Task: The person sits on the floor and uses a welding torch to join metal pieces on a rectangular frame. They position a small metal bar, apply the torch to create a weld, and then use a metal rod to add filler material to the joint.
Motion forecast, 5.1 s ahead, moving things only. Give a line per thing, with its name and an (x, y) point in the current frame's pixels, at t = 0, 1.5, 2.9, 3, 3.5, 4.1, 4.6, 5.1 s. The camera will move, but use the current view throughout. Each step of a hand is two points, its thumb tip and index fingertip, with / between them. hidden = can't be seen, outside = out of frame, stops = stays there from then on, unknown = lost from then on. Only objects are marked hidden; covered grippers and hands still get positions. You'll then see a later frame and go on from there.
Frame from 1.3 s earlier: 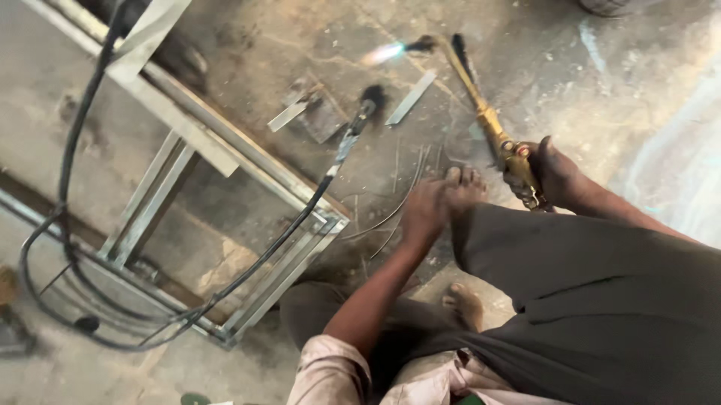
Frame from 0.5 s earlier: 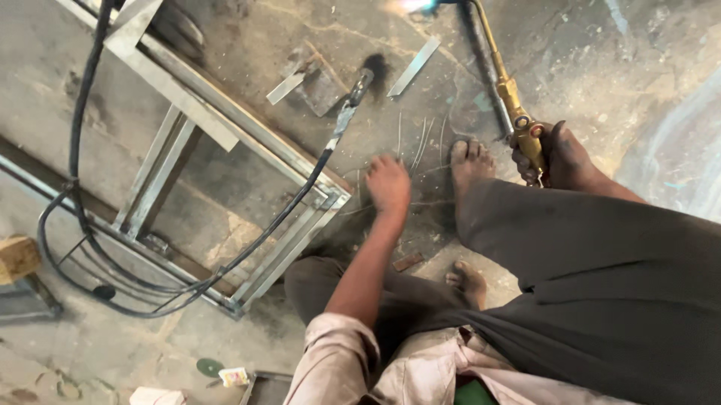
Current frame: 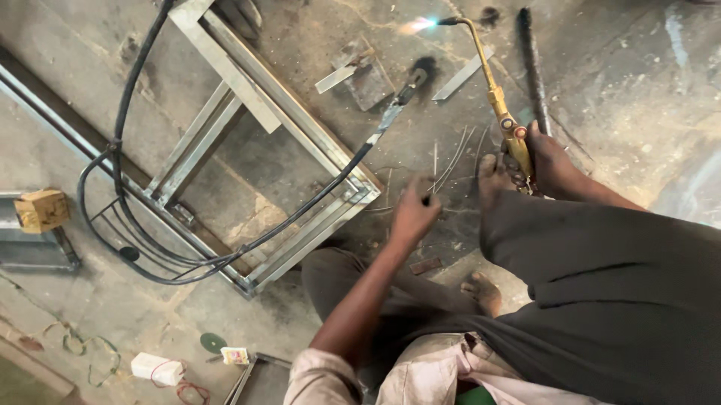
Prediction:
brass welding torch: (499, 104) (499, 119) (495, 120) (484, 126) (456, 130) (454, 128) (441, 128) (432, 131)
short thin filler rod: (435, 165) (425, 226) (326, 92) (332, 86) (343, 85) (346, 82) (350, 81) (349, 89)
left hand: (436, 198)/(428, 182) (406, 226)/(405, 217) (321, 102)/(317, 97) (323, 99)/(319, 93) (331, 96)/(328, 89) (335, 91)/(331, 84) (338, 96)/(339, 83) (340, 93)/(340, 86)
right hand: (534, 123)/(510, 149) (538, 128)/(507, 158) (530, 143)/(505, 158) (521, 147)/(496, 162) (491, 148)/(469, 173) (487, 148)/(466, 173) (473, 147)/(461, 173) (465, 146)/(459, 174)

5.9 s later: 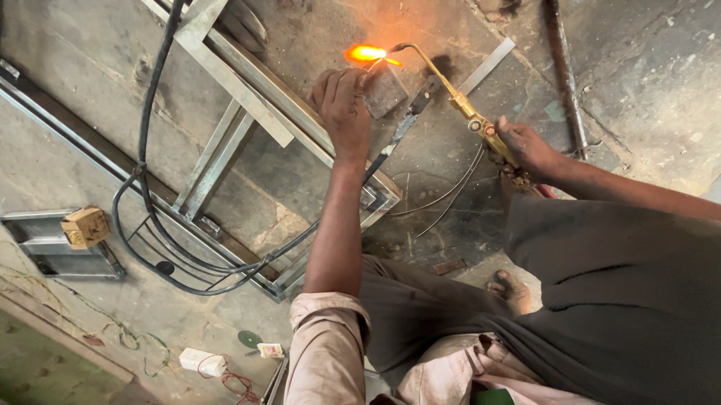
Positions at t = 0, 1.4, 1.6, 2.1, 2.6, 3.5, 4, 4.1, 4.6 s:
left hand: (362, 79)/(361, 73) (361, 85)/(361, 76) (355, 92)/(360, 75) stops

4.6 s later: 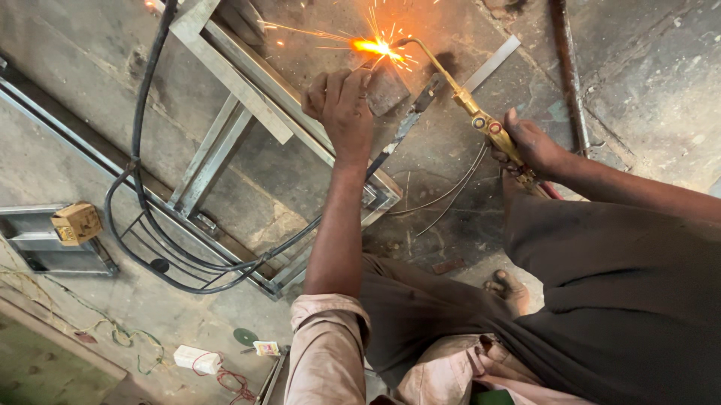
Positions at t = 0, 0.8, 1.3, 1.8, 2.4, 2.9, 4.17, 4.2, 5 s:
brass welding torch: (467, 102) (476, 96) (494, 80) (506, 76) (519, 67) (520, 67) (491, 85) (490, 85) (472, 92)
short thin filler rod: (374, 65) (371, 64) (331, 64) (299, 64) (301, 63) (294, 64) (299, 57) (299, 57) (305, 93)
small flat metal bar: hidden (355, 73) (355, 73) (347, 77) (354, 74) (352, 69) (358, 66) (358, 66) (338, 67)
left hand: (358, 88)/(361, 73) (363, 77)/(362, 72) (293, 104)/(294, 95) (335, 94)/(329, 85) (328, 110)/(329, 93) (332, 87)/(323, 88) (347, 90)/(333, 74) (348, 90)/(333, 74) (325, 123)/(319, 106)
right hand: (512, 108)/(495, 147) (525, 102)/(495, 135) (544, 95)/(507, 126) (560, 97)/(518, 126) (563, 98)/(526, 119) (555, 103)/(526, 121) (510, 140)/(510, 121) (508, 141)/(509, 117) (499, 145)/(491, 107)

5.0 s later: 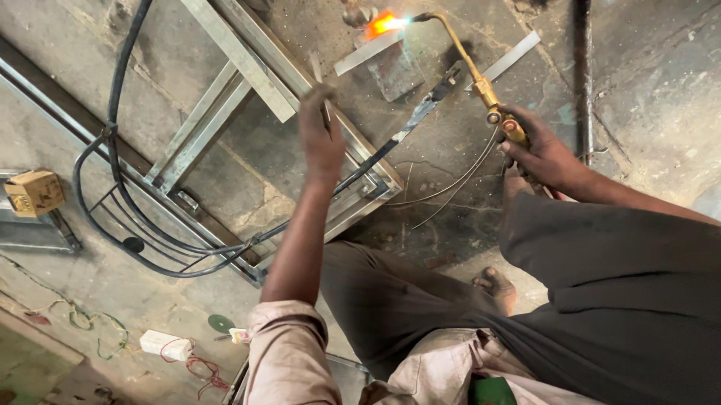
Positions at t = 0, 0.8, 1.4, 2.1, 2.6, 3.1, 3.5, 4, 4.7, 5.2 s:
brass welding torch: (486, 92) (555, 57) (552, 60) (598, 42) (616, 33) (617, 32) (612, 36) (611, 44) (619, 58) (609, 62)
short thin filler rod: (317, 72) (373, 58) (403, 125) (428, 165) (438, 172) (440, 165) (402, 149) (381, 140) (390, 142) (399, 166)
left hand: (333, 107)/(331, 88) (366, 75)/(364, 65) (388, 149)/(392, 143) (412, 182)/(409, 179) (424, 190)/(421, 184) (424, 184)/(419, 179) (383, 174)/(379, 166) (362, 158)/(360, 150) (370, 153)/(371, 142) (385, 177)/(383, 173)
right hand: (507, 148)/(502, 110) (549, 125)/(570, 77) (549, 127)/(569, 84) (586, 117)/(622, 60) (603, 117)/(635, 65) (606, 114)/(626, 66) (602, 119)/(625, 68) (604, 123)/(633, 75) (605, 134)/(636, 81) (599, 138)/(624, 87)

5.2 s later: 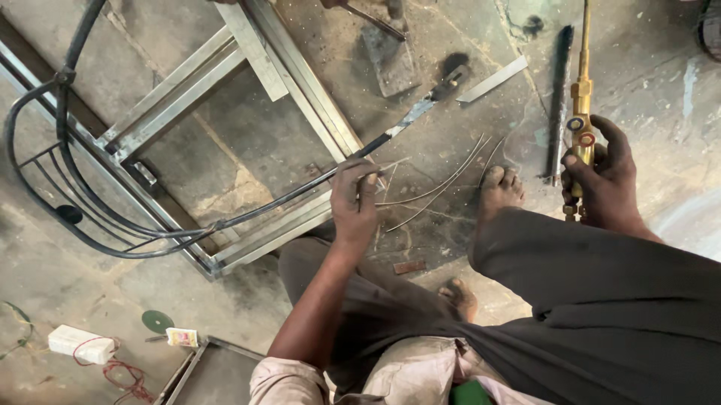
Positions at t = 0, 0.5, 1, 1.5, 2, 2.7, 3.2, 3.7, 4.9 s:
brass welding torch: (581, 97) (559, 109) (549, 112) (548, 114) (561, 112) (474, 114) (469, 116) (463, 107) (466, 127)
short thin filler rod: (390, 166) (356, 122) (362, 123) (361, 122) (356, 119) (303, 86) (316, 88) (335, 79) (342, 41)
left hand: (375, 176)/(373, 171) (332, 137)/(329, 131) (341, 138)/(340, 132) (340, 137)/(339, 131) (334, 138)/(330, 131) (283, 117)/(281, 110) (305, 111)/(301, 104) (323, 103)/(317, 96) (312, 51)/(314, 37)
right hand: (568, 163)/(591, 121) (556, 171)/(573, 128) (552, 172)/(561, 135) (551, 173)/(561, 136) (572, 166)/(583, 131) (510, 159)/(507, 130) (497, 159)/(493, 131) (489, 153)/(485, 120) (492, 171)/(485, 134)

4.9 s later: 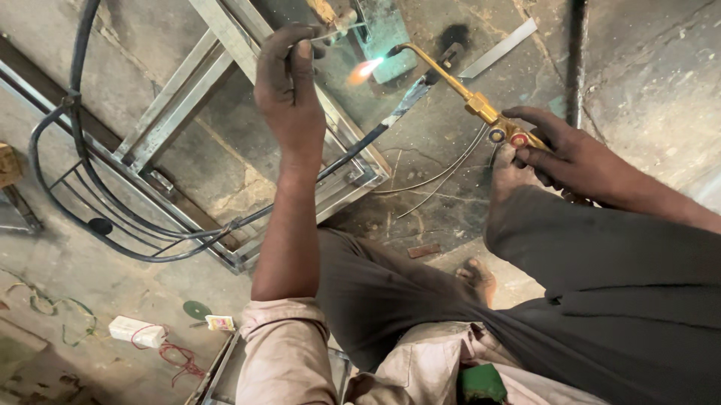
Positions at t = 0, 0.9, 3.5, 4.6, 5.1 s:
brass welding torch: (482, 108) (473, 40) stops
left hand: (306, 47)/(306, 33) (327, 5)/outside (317, 7)/(311, 26) unknown
right hand: (514, 154)/(505, 113) (511, 86)/(501, 48) stops

